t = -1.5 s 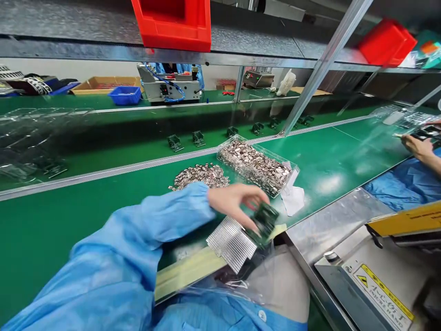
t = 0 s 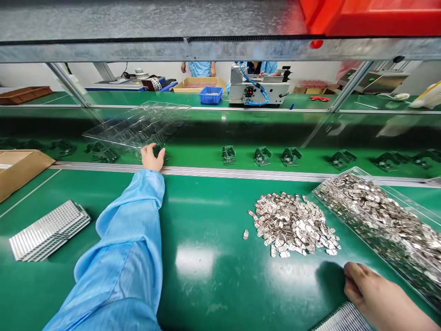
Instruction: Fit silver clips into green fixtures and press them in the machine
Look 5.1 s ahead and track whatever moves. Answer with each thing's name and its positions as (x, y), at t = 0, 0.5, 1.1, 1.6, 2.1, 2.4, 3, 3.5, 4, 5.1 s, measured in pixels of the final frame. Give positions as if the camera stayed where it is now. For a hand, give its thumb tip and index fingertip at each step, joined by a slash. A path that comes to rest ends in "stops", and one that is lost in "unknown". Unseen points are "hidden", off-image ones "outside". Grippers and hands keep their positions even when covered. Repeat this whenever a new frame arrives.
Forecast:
green plastic fixture: (158, 151) (196, 191) (223, 231) outside outside outside outside outside outside outside
left hand: (164, 151)/(156, 145) (201, 192)/(190, 180) (234, 250)/(225, 220) outside outside outside outside outside outside outside

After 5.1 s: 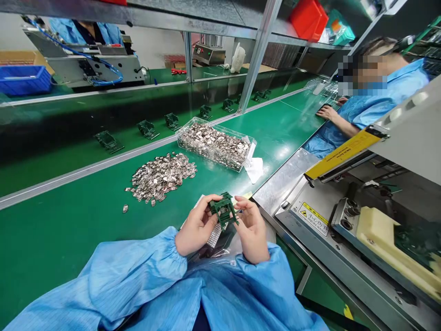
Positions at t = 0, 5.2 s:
left hand: (220, 214)/(222, 200) outside
right hand: (232, 215)/(236, 205) (213, 200)/(211, 196)

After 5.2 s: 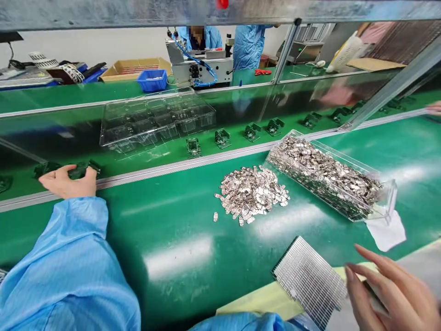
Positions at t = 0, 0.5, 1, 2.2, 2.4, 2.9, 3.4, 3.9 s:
green plastic fixture: (84, 170) (172, 214) (184, 227) (296, 294) (308, 307) (307, 313) (307, 317) outside
small silver clip: (215, 217) hidden hidden outside outside hidden hidden hidden
left hand: (94, 175)/(77, 170) (179, 216)/(170, 212) (187, 246)/(177, 207) (309, 319)/(286, 268) outside/(300, 278) (304, 319)/(302, 290) (305, 321)/(298, 289) (331, 330)/(327, 299)
right hand: (340, 272)/(338, 264) (223, 219)/(215, 221) (232, 226)/(222, 224) (340, 327)/(331, 329) (326, 321)/(323, 326) (313, 314)/(313, 321) (315, 320)/(315, 323) outside

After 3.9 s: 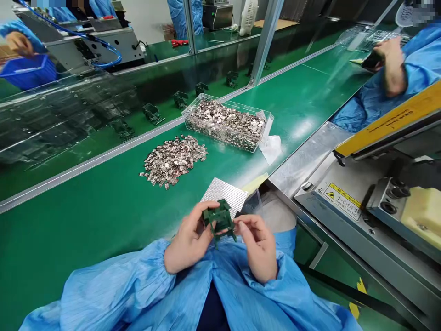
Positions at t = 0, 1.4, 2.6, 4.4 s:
green plastic fixture: hidden outside outside (300, 198)
green plastic fixture: (220, 220) (236, 186) (409, 267) hidden
left hand: (216, 218)/(217, 203) (234, 191)/(234, 177) (354, 231)/(378, 204) (294, 204)/(306, 184)
right hand: (240, 222)/(239, 223) (254, 205)/(250, 204) (426, 288)/outside unknown

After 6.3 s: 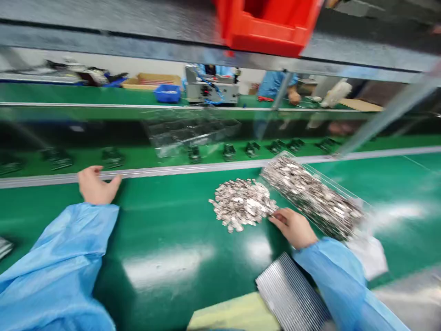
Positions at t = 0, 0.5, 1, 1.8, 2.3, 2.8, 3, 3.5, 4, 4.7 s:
green plastic fixture: (112, 157) (118, 155) (171, 179) (288, 306) (290, 306) (292, 318) outside (338, 306) (327, 287) (341, 316)
small silver clip: hidden hidden (302, 277) (287, 306) hidden hidden hidden hidden hidden hidden
left hand: (126, 174)/(110, 165) (129, 164)/(104, 146) (183, 189)/(168, 176) (291, 329)/(282, 281) (281, 305)/(280, 282) (285, 319)/(282, 290) outside/(290, 302) (347, 321)/(317, 274) (340, 304)/(311, 266) (329, 314)/(323, 286)

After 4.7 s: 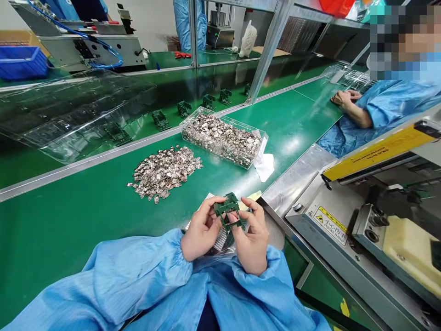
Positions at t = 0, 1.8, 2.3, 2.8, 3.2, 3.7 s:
green plastic fixture: (436, 253) (436, 253) (436, 253) (436, 253) (436, 253) outside
green plastic fixture: (229, 212) (231, 206) (232, 207) (254, 207) outside outside
clear plastic compartment tray: (72, 115) (67, 103) (61, 115) (97, 106) hidden hidden
left hand: (226, 216)/(226, 201) (106, 130)/(99, 120) (8, 152)/(14, 147) (132, 150)/(130, 125) (376, 248)/(391, 246) outside
right hand: (232, 216)/(232, 216) (236, 218)/(242, 194) (236, 213)/(241, 192) (253, 217)/(263, 199) outside outside

